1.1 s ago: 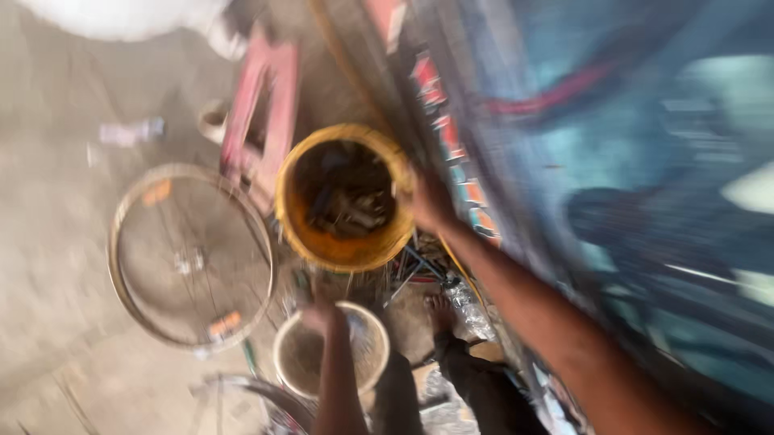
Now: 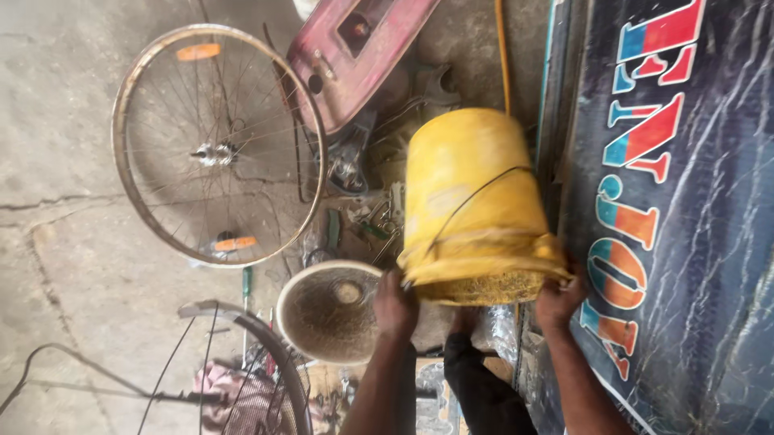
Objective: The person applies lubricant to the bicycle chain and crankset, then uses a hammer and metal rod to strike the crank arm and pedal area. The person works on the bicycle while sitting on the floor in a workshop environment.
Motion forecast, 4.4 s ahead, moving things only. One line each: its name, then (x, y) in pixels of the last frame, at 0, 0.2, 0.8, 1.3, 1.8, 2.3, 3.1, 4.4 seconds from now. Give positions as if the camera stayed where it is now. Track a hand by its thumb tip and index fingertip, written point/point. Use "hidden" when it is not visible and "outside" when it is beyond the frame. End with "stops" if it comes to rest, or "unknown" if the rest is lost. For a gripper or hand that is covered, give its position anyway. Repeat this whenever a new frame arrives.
yellow plastic bucket: (476, 208) (509, 198) (542, 111) (515, 122) stops
spoked bicycle wheel with orange reflectors: (219, 150) (219, 150) (219, 150) (219, 150) (219, 150) (219, 150) (219, 150) (231, 175)
pink chain guard: (357, 46) (357, 46) (357, 46) (357, 46) (357, 46) hidden hidden (367, 69)
black bicycle saddle: (348, 160) (348, 160) (348, 160) (348, 160) (348, 160) (355, 162) (402, 219) (402, 219)
metal pliers: hidden hidden hidden hidden (419, 350) (439, 345) (433, 330) (425, 323)
left hand: (410, 281)/(404, 265) (441, 213)/(442, 196) (462, 53)/(451, 40) (414, 123)/(380, 123) (434, 339)/(439, 338) (450, 333)/(449, 324) (446, 320)/(444, 314) (434, 314)/(429, 303)
right hand: (548, 257)/(561, 245) (567, 235)/(588, 225) (618, 84)/(648, 75) (562, 230)/(585, 225) (400, 248)/(411, 265) (359, 182)/(371, 181) unknown

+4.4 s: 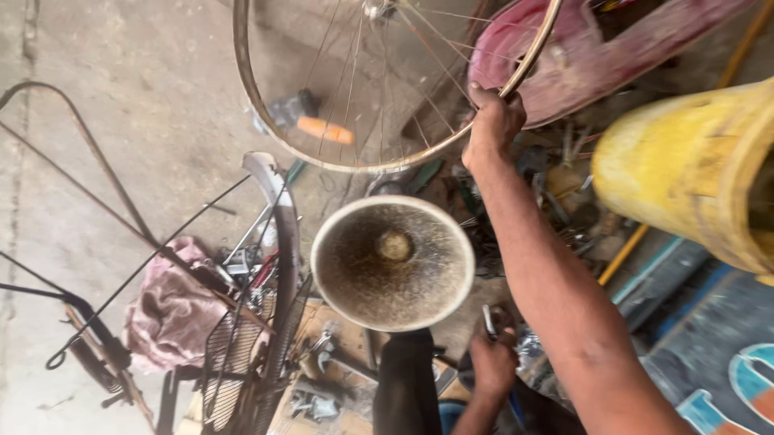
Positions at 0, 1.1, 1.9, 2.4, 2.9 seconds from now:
spoked bicycle wheel with orange reflectors: (389, 30) outside outside hidden hidden
metal pliers: (492, 326) outside outside outside outside
left hand: (512, 322)/(508, 307) outside outside outside unknown
right hand: (471, 75)/(490, 70) outside unknown

